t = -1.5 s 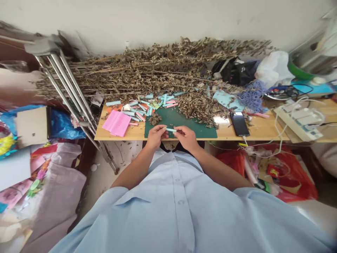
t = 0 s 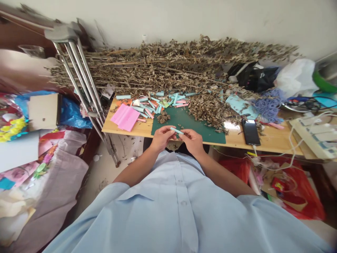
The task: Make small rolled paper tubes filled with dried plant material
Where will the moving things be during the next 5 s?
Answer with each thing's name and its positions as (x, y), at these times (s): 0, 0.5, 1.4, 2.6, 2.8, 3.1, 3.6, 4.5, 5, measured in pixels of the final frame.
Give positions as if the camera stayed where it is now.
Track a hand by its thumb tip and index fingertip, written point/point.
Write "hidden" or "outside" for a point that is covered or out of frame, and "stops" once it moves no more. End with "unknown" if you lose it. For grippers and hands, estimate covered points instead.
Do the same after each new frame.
right hand: (179, 134)/(180, 132) (177, 135)/(178, 134) (187, 129)/(186, 126) (189, 120)/(189, 120) (191, 121)/(191, 121) (191, 124)/(192, 123) (190, 124)/(191, 123) (190, 123)/(192, 124) (192, 122)/(193, 125)

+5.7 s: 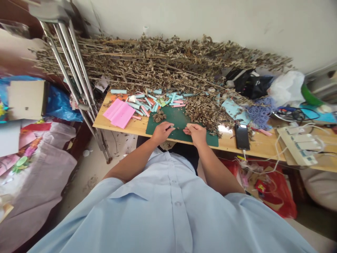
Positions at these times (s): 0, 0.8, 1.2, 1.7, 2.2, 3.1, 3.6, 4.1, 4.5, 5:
right hand: (187, 124)/(187, 125) (187, 123)/(188, 125) (190, 121)/(190, 126) (187, 123)/(189, 128) (191, 121)/(189, 126) (193, 120)/(190, 125) (186, 121)/(185, 122) (173, 125)/(175, 126) (172, 127)/(172, 127) (176, 127)/(172, 128)

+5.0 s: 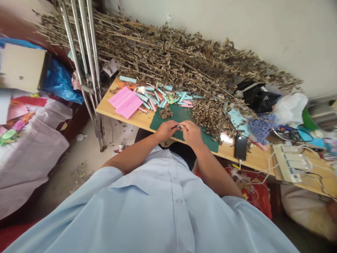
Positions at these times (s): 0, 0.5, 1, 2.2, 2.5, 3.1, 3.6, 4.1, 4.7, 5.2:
light blue rolled paper tube: (177, 126) (177, 127) (176, 126) (177, 125) (177, 125) (178, 124) (177, 125) (176, 124) (179, 124) (185, 126)
thin dark tamping tool: hidden hidden hidden hidden (181, 125) (183, 126) (187, 127) (193, 133) hidden hidden
left hand: (179, 128)/(180, 129) (180, 128)/(178, 130) (178, 127)/(179, 129) (179, 126)/(177, 129) (179, 127)/(179, 127) (179, 127)/(180, 128) (179, 127)/(179, 126) (179, 123)/(178, 119) (181, 122)/(179, 119) (181, 121)/(179, 122)
right hand: (182, 126)/(178, 126) (182, 127)/(177, 125) (181, 129)/(175, 124) (183, 129)/(177, 124) (186, 126)/(180, 121) (184, 126)/(180, 119) (190, 125)/(188, 118) (189, 131)/(188, 127) (180, 131)/(182, 125) (190, 130)/(190, 126)

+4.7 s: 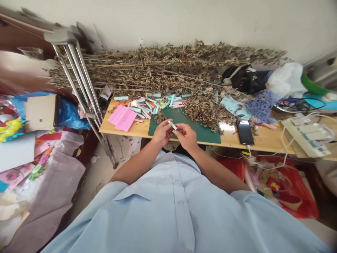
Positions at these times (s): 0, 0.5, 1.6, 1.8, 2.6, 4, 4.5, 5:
light blue rolled paper tube: (173, 125) (178, 126) (170, 131) (146, 121) (120, 104) hidden hidden hidden
left hand: (173, 122)/(172, 120) (172, 122)/(172, 123) (169, 132)/(167, 130) (147, 124)/(144, 123) (118, 105)/(118, 102) unknown
right hand: (174, 131)/(175, 125) (182, 128)/(183, 124) (182, 131)/(183, 126) (187, 130)/(190, 124) (187, 132)/(188, 127) stops

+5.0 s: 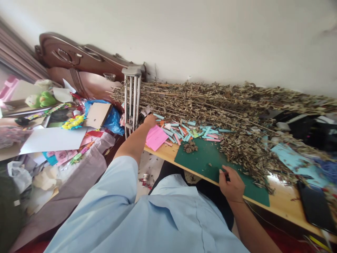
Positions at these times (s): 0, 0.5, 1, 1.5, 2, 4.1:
left hand: (158, 123)/(157, 122) (151, 119)/(152, 118) (155, 118)/(153, 117) (154, 117)/(152, 115) (153, 117)/(153, 116) (146, 117)/(148, 116)

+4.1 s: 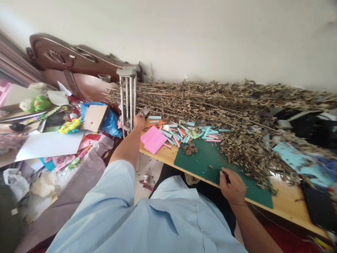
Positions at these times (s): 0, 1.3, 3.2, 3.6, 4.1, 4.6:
left hand: (144, 119)/(145, 118) (197, 139)/(198, 138) (158, 128)/(159, 126) (157, 126)/(158, 126) (155, 119)/(157, 118) (224, 153)/(228, 155)

